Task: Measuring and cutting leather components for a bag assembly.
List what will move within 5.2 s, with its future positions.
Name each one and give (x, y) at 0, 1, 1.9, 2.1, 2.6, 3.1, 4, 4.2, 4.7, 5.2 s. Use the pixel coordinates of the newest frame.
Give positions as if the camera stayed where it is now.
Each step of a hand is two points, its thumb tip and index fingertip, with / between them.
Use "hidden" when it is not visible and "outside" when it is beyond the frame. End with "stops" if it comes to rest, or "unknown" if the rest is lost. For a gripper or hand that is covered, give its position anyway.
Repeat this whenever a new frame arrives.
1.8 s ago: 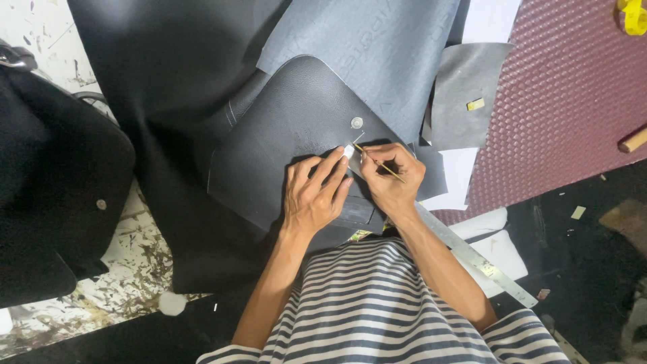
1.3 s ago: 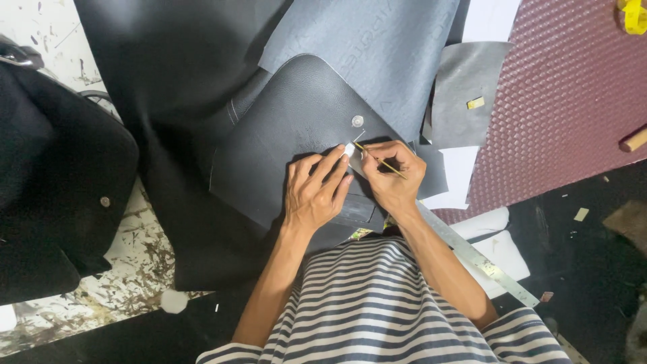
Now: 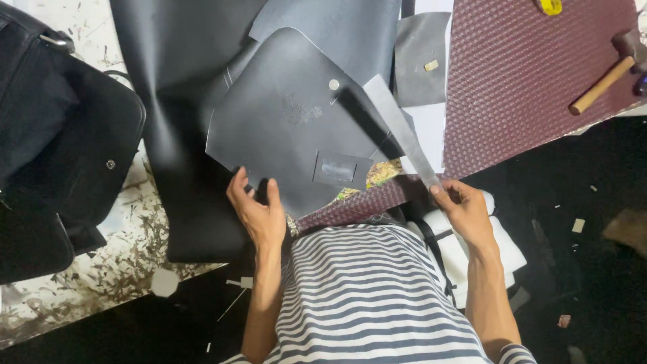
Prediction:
long steel ruler: (429, 178) (427, 162) (416, 158) (419, 151) (419, 147) (418, 145) stops
black leather flap panel with snap: (291, 119) (269, 132) (244, 111) stops
left hand: (274, 182)/(245, 168) (217, 182)/(205, 165) (296, 164)/(289, 147) (299, 162)/(291, 144) stops
right hand: (431, 189)/(432, 195) (427, 167)/(427, 172) (394, 165)/(407, 164) (393, 159)/(408, 158) (393, 156)/(407, 156) (393, 155)/(407, 155) (392, 155)/(407, 152) (403, 135)/(414, 134) (296, 121)/(295, 118) (289, 116)/(289, 113)

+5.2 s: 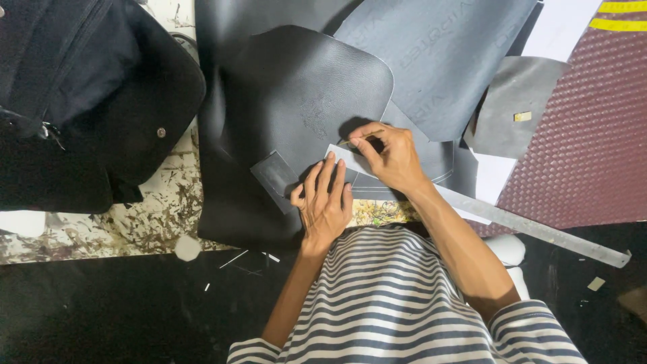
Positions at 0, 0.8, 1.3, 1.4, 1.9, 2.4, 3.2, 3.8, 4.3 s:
long steel ruler: (477, 207) (477, 208) (479, 208) (479, 208) (478, 208) (478, 208) (480, 209) (485, 211) (611, 179)
thin gold marking pen: (364, 138) (361, 132) (373, 133) (373, 133) (374, 133) (369, 131) (382, 132) (458, 195) hidden
left hand: (347, 184)/(344, 162) (346, 184)/(344, 162) (347, 184)/(345, 162) (347, 184)/(345, 162) (346, 184)/(344, 162) (347, 184)/(344, 162) (347, 184)/(344, 163) (347, 186)/(343, 164) (240, 148)/(218, 135)
right hand: (351, 138)/(352, 135) (350, 138)/(351, 135) (360, 138)/(360, 135) (361, 139)/(361, 136) (363, 140)/(363, 137) (355, 138)/(356, 135) (375, 132)/(375, 133) (447, 210)/(456, 190) (631, 132)/(622, 156)

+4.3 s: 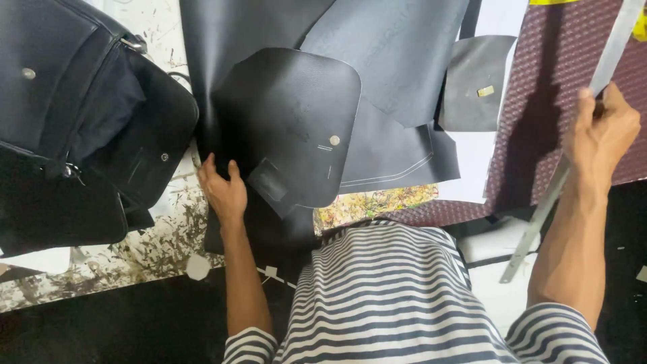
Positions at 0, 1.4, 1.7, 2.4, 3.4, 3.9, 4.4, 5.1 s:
long steel ruler: (581, 136) (551, 110) stops
thin gold marking pen: hidden (365, 181) (385, 173) (332, 195) (384, 194) (386, 191) hidden hidden
black leather flap panel with snap: (290, 126) (293, 131) (290, 141) stops
small leather patch with clear window: (274, 186) (274, 186) (274, 186) (308, 207) (336, 176) stops
left hand: (231, 163)/(211, 155) (240, 157)/(235, 159) (244, 190)/(229, 187) (296, 218)/(282, 200) (323, 159)/(318, 153) stops
right hand: (583, 88)/(584, 113) (346, 192)/(351, 193) (368, 184)/(376, 179) (324, 211)/(326, 196) (359, 196)/(370, 206) stops

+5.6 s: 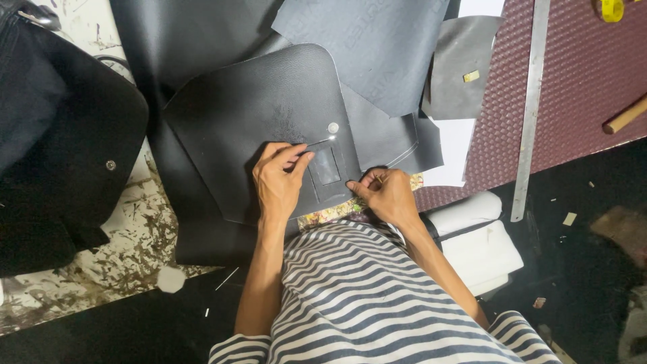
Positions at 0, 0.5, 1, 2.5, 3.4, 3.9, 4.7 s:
left hand: (312, 154)/(305, 146) (311, 153)/(304, 146) (310, 154)/(304, 145) (307, 155)/(318, 149) (335, 196)/(321, 149) (331, 198)/(322, 150) (333, 180)/(339, 153)

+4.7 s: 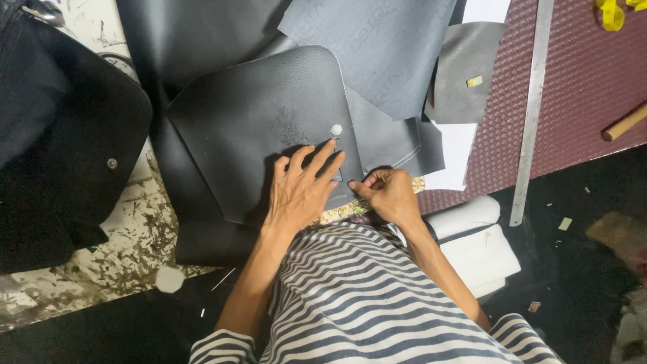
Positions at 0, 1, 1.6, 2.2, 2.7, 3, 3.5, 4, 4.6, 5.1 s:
thin gold marking pen: hidden hidden hidden (378, 176) hidden hidden hidden hidden (371, 173) (360, 175)
right hand: (350, 188)/(361, 194) (352, 200)/(364, 200) (352, 198)/(364, 197) (352, 188)/(369, 192) (355, 202)/(358, 221) (353, 200)/(355, 221) (354, 199)/(356, 220) (354, 202)/(357, 222) (353, 177)/(366, 187) (351, 183)/(359, 163)

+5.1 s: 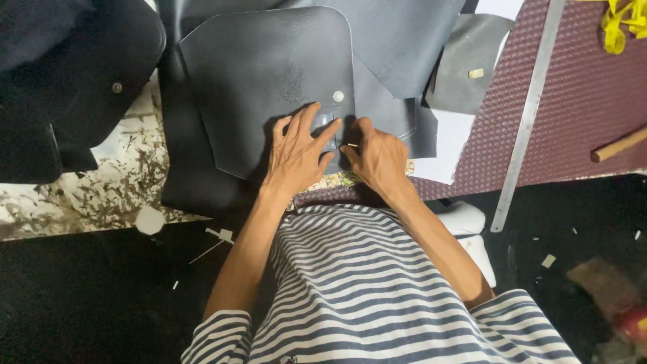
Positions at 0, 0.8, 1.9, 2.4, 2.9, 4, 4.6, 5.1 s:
left hand: (330, 154)/(338, 122) (322, 152)/(315, 119) (315, 141)/(313, 119) (331, 148)/(337, 127) (335, 152)/(335, 127) (333, 155)/(338, 130) (323, 156)/(332, 130) (316, 150)/(320, 126)
right hand: (345, 151)/(355, 133) (348, 147)/(340, 118) stops

